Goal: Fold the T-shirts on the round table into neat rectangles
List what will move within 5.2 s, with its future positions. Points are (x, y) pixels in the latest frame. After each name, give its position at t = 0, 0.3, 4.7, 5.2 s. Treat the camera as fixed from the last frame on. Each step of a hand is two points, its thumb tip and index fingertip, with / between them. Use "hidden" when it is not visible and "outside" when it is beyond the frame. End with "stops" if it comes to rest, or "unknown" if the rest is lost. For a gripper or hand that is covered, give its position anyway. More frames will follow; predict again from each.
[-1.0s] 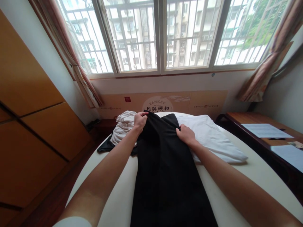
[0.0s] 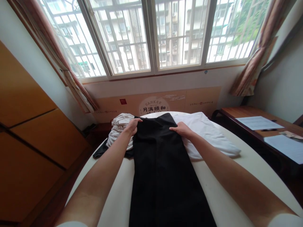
black T-shirt: (162, 169) (162, 169) (162, 170) (161, 179)
right hand: (170, 128)/(175, 131) (172, 125)/(175, 130) (181, 159)/(179, 160) (181, 189)/(174, 200)

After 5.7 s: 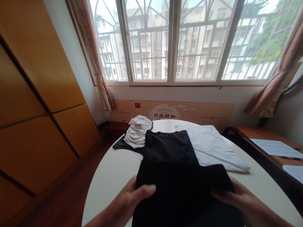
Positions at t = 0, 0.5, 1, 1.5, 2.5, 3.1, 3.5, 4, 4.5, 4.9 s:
black T-shirt: (180, 183) (172, 164) (170, 160) (168, 158) (172, 164) (193, 133) (210, 142) (209, 144) (202, 146) (202, 146)
left hand: (155, 189)/(157, 185) (153, 133)/(152, 134) (152, 132)/(151, 132) (173, 170)/(170, 154) (150, 148)/(146, 145) (173, 126)/(173, 126) (193, 137)/(194, 138) (196, 156)/(188, 152) (197, 163)/(193, 149) (198, 164)/(191, 148)
right hand: (211, 191)/(198, 180) (181, 134)/(181, 134) (181, 131)/(182, 131) (172, 160)/(171, 147) (178, 138)/(180, 139) (199, 117)/(199, 116) (212, 126)/(213, 125) (210, 128)/(215, 124) (198, 135)/(198, 131) (185, 134)/(184, 129)

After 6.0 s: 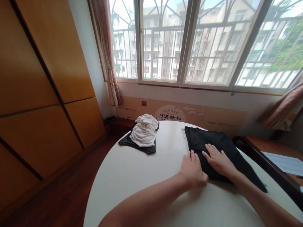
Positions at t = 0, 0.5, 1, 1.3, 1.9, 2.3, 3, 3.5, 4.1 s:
crumpled white T-shirt: (144, 131) (144, 131) (144, 131) (144, 131) (146, 129) (154, 128) (189, 187) (182, 185) (180, 180)
left hand: (206, 175)/(197, 155) (217, 184)/(200, 153) (217, 173)/(204, 151) (215, 177)/(206, 153) (150, 133)/(150, 132) (156, 119)/(157, 120) (226, 199)/(220, 187) (162, 140)/(161, 136) (176, 126)/(176, 127)
right hand: (204, 154)/(203, 148) (221, 150)/(226, 146) (229, 148)/(233, 146) (230, 149)/(234, 146) (230, 150)/(233, 148) (230, 150)/(232, 147) (228, 150)/(228, 147) (228, 150)/(227, 148) (209, 149)/(208, 144)

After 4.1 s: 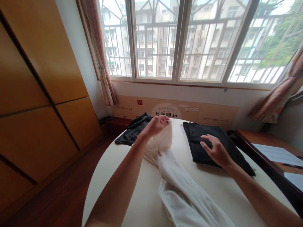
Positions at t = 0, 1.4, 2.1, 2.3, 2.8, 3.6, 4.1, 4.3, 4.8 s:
crumpled white T-shirt: (175, 173) (169, 149) (181, 155) (183, 154) (184, 153) (180, 160) (175, 147) (169, 144) (167, 135)
left hand: (170, 122)/(170, 124) (160, 132)/(159, 130) (170, 152)/(174, 153) (164, 147)/(167, 147) (165, 133)/(162, 133) (147, 124)/(144, 130) (148, 122)/(146, 127) (146, 122)/(146, 126) (154, 124)/(154, 119)
right hand: (202, 143)/(201, 138) (184, 175)/(179, 164) (201, 140)/(199, 148) (200, 141)/(199, 147) (200, 150)/(197, 152) (234, 187)/(220, 185) (205, 137)/(206, 139) (199, 130)/(200, 132) (185, 131)/(184, 124)

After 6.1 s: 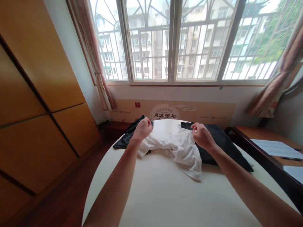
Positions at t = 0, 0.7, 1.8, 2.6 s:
crumpled white T-shirt: (176, 145) (174, 142) (186, 180) (175, 187)
left hand: (149, 128)/(150, 126) (165, 139)/(164, 142) (147, 138)/(147, 138) (151, 143)/(154, 142)
right hand: (192, 131)/(191, 130) (185, 170)/(187, 168) (266, 172)/(253, 176) (177, 147)/(175, 147)

